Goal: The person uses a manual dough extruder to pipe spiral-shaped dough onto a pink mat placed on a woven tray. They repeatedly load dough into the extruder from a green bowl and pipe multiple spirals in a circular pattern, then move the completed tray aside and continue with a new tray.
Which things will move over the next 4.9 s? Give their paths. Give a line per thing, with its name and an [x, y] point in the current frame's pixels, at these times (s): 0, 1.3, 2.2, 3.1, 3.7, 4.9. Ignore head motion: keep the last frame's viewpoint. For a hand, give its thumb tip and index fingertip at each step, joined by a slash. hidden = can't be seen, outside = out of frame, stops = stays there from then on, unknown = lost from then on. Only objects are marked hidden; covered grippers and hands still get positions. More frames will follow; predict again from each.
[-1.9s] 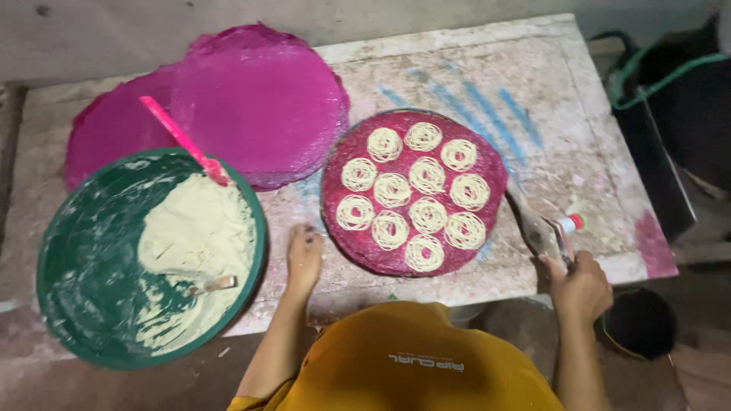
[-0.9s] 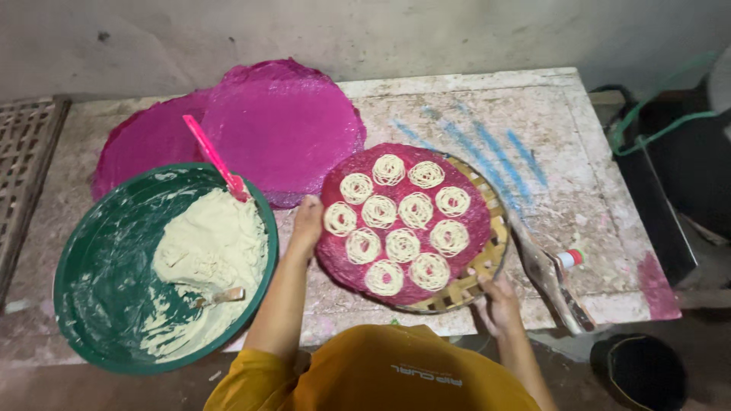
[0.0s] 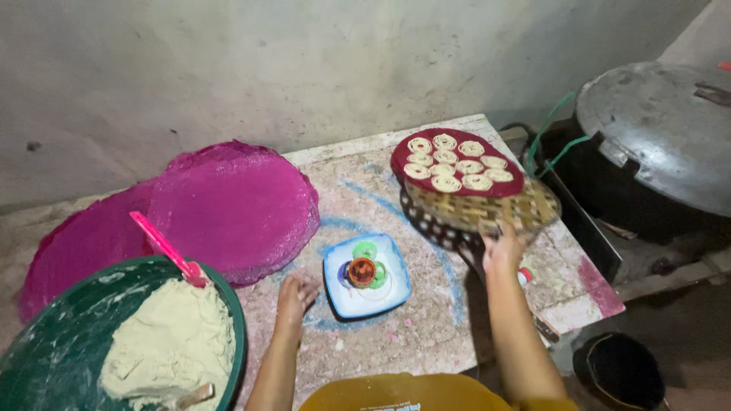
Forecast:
wooden dough extruder: [528, 299] [528, 299] [528, 299] [528, 299] [477, 268] outside
round woven bamboo tray: [482, 196] [366, 278] [354, 293] [365, 284] stops
bright pink mesh mat: [232, 210] [232, 210] [231, 203] [367, 277] stops
left hand: [297, 266]/[308, 260] [290, 312]/[289, 297] [295, 319]/[288, 303] [305, 314]/[298, 306] [331, 346]/[325, 316] outside
right hand: [498, 202]/[533, 194] [411, 253]/[431, 227] [262, 167]/[270, 170] [430, 283]/[443, 261] [481, 312]/[489, 302] [83, 351]/[35, 362]

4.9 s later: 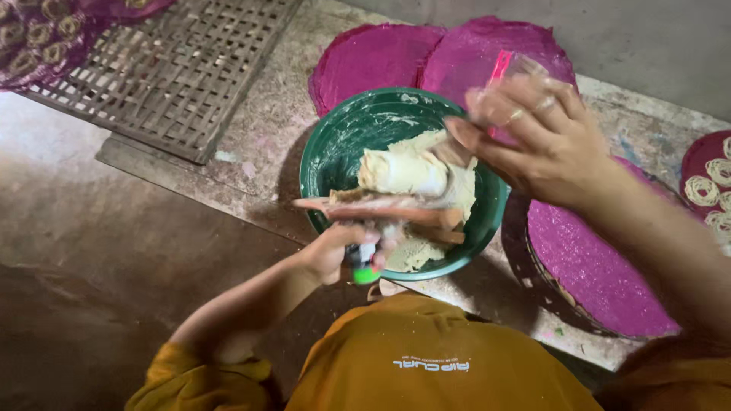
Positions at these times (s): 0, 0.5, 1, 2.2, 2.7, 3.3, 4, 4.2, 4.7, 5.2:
wooden dough extruder: [383, 205] [325, 196] [328, 197] [308, 176] [382, 207] [360, 172] [390, 192] [388, 208] [378, 197] [367, 182]
wooden dough spatula: [432, 234] [396, 211] [395, 211] [412, 216] [399, 212] [393, 204] [417, 196] [407, 217] [405, 211] [404, 197]
left hand: [371, 236]/[391, 232] [349, 196]/[338, 177] [355, 191]/[341, 169] [329, 175]/[317, 162] [410, 227]/[409, 197] [378, 182]/[365, 150] [402, 202]/[392, 165] [403, 224]/[401, 196] [398, 214]/[400, 173] [371, 190]/[358, 151]
right hand: [481, 150]/[468, 136] [421, 226]/[415, 213] [423, 210]/[416, 205] [455, 221]/[443, 217] [429, 225]/[422, 217] [427, 237]/[420, 212] [438, 207]/[433, 196] [441, 231]/[431, 218] [444, 221]/[435, 209] [458, 212]/[441, 194]

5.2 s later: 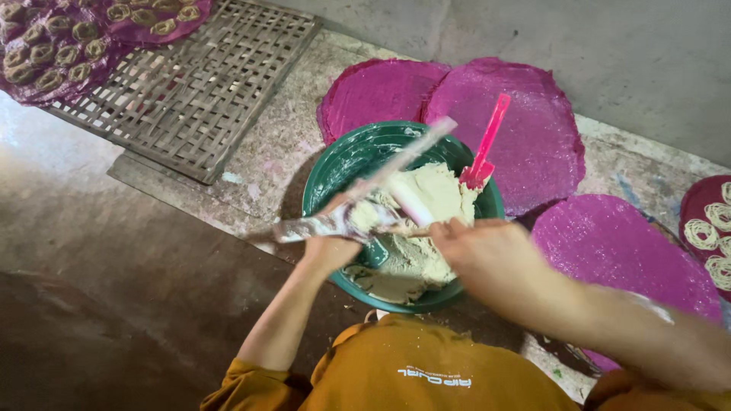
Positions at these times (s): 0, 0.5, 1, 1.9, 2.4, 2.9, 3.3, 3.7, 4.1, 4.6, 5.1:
wooden dough extruder: [368, 212] [344, 182] [327, 165] [708, 363] outside [705, 326] [646, 303] [648, 295] [666, 281] [641, 271] [636, 290]
wooden dough spatula: [402, 231] [398, 204] [411, 268] [420, 271] stops
left hand: [371, 220]/[360, 182] [360, 196]/[346, 168] [351, 188]/[348, 180] [658, 376]/[656, 353] outside [624, 258]/[667, 236] [569, 231]/[583, 221] [566, 217]/[582, 216] [587, 206]/[607, 204] [551, 281]/[550, 258] [557, 221]/[592, 204]
right hand: [454, 249]/[439, 230] [425, 232]/[415, 210] [430, 255]/[430, 224] outside outside/[715, 352] outside/[702, 373] [705, 337]/[664, 361] [702, 327]/[670, 363] [717, 316]/[682, 345] [705, 307]/[659, 312] [681, 310]/[635, 322]

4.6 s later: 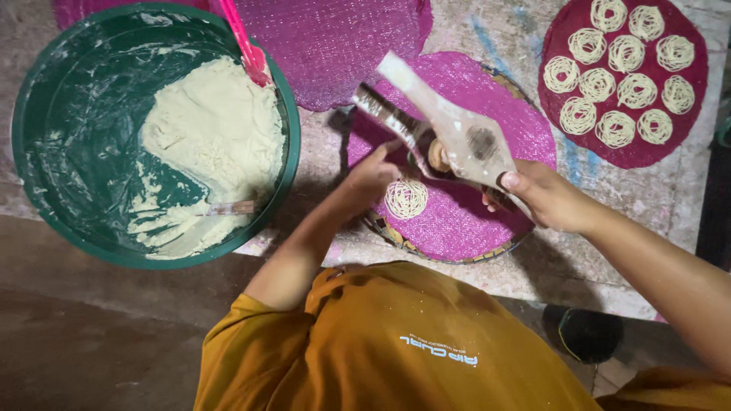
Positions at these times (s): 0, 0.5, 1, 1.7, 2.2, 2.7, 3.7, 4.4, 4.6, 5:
wooden dough extruder: [461, 146] [434, 178] [419, 135] [426, 104] [436, 93] [449, 109] [436, 55] [468, 41] [485, 60] [472, 50]
left hand: [391, 175]/[396, 146] [300, 123]/[354, 84] [302, 73]/[321, 70] [310, 34]/[328, 32] [361, 138]/[362, 116] [324, 20]/[366, 27] outside [377, 96]/[378, 54] [398, 66]/[401, 34] outside
right hand: [510, 176]/[486, 185] [494, 183]/[468, 200] [464, 144]/[456, 181] [470, 125]/[466, 149] [472, 120]/[464, 138] [498, 116]/[481, 164] [478, 76]/[483, 102] [497, 69]/[479, 94] [523, 84]/[500, 120] [508, 72]/[507, 108]

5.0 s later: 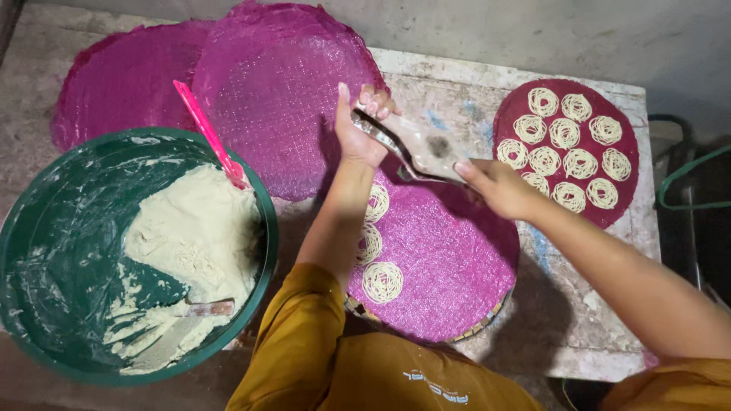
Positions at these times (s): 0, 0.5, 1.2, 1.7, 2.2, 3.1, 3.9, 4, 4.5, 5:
wooden dough extruder: [427, 151] [420, 144] [440, 133] [465, 171] [466, 172] [483, 151] [442, 220] [402, 310] outside [73, 294]
left hand: [338, 80]/[361, 102] [338, 73]/[360, 93] [387, 112]/[406, 131] [402, 110]/[418, 96] [413, 99]/[416, 120] [429, 105]/[452, 130] [446, 243]/[452, 208] [405, 337]/[421, 301] outside/[217, 390] [98, 330]/[109, 298]
right hand: [460, 166]/[466, 192] [456, 157]/[459, 181] [470, 146]/[474, 172] [503, 179]/[496, 212] [502, 184]/[507, 206] [517, 167]/[517, 192] [502, 275]/[516, 244] [487, 310]/[508, 287] outside [99, 249]/[56, 232]

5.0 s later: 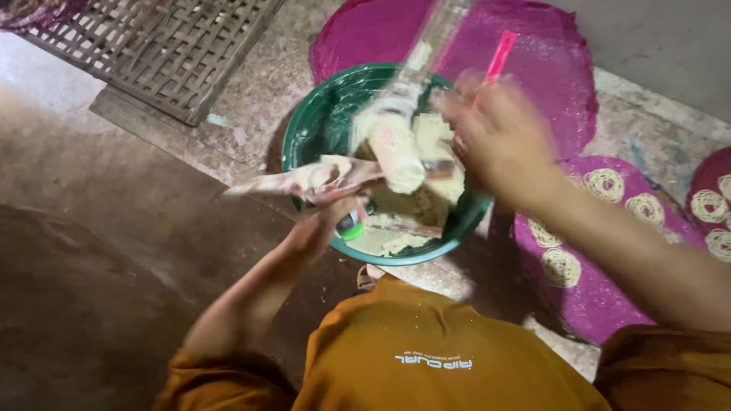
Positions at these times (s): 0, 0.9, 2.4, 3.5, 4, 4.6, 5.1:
wooden dough extruder: [348, 169] [320, 180] [363, 192] [351, 163] [320, 133] [349, 120] [308, 131]
wooden dough spatula: [405, 227] [393, 209] [374, 207] [366, 177] [411, 148] [392, 144] [446, 128]
left hand: [357, 203]/[362, 184] [339, 185]/[330, 166] [380, 207]/[381, 173] [361, 189]/[359, 144] [342, 146]/[340, 131] [364, 135]/[354, 99] [317, 170]/[324, 151]
right hand: [450, 131]/[439, 105] [421, 218]/[420, 209] [419, 226]/[403, 212] [443, 203]/[419, 179] [451, 180]/[456, 167] [414, 172]/[412, 149] [488, 165]/[484, 139]

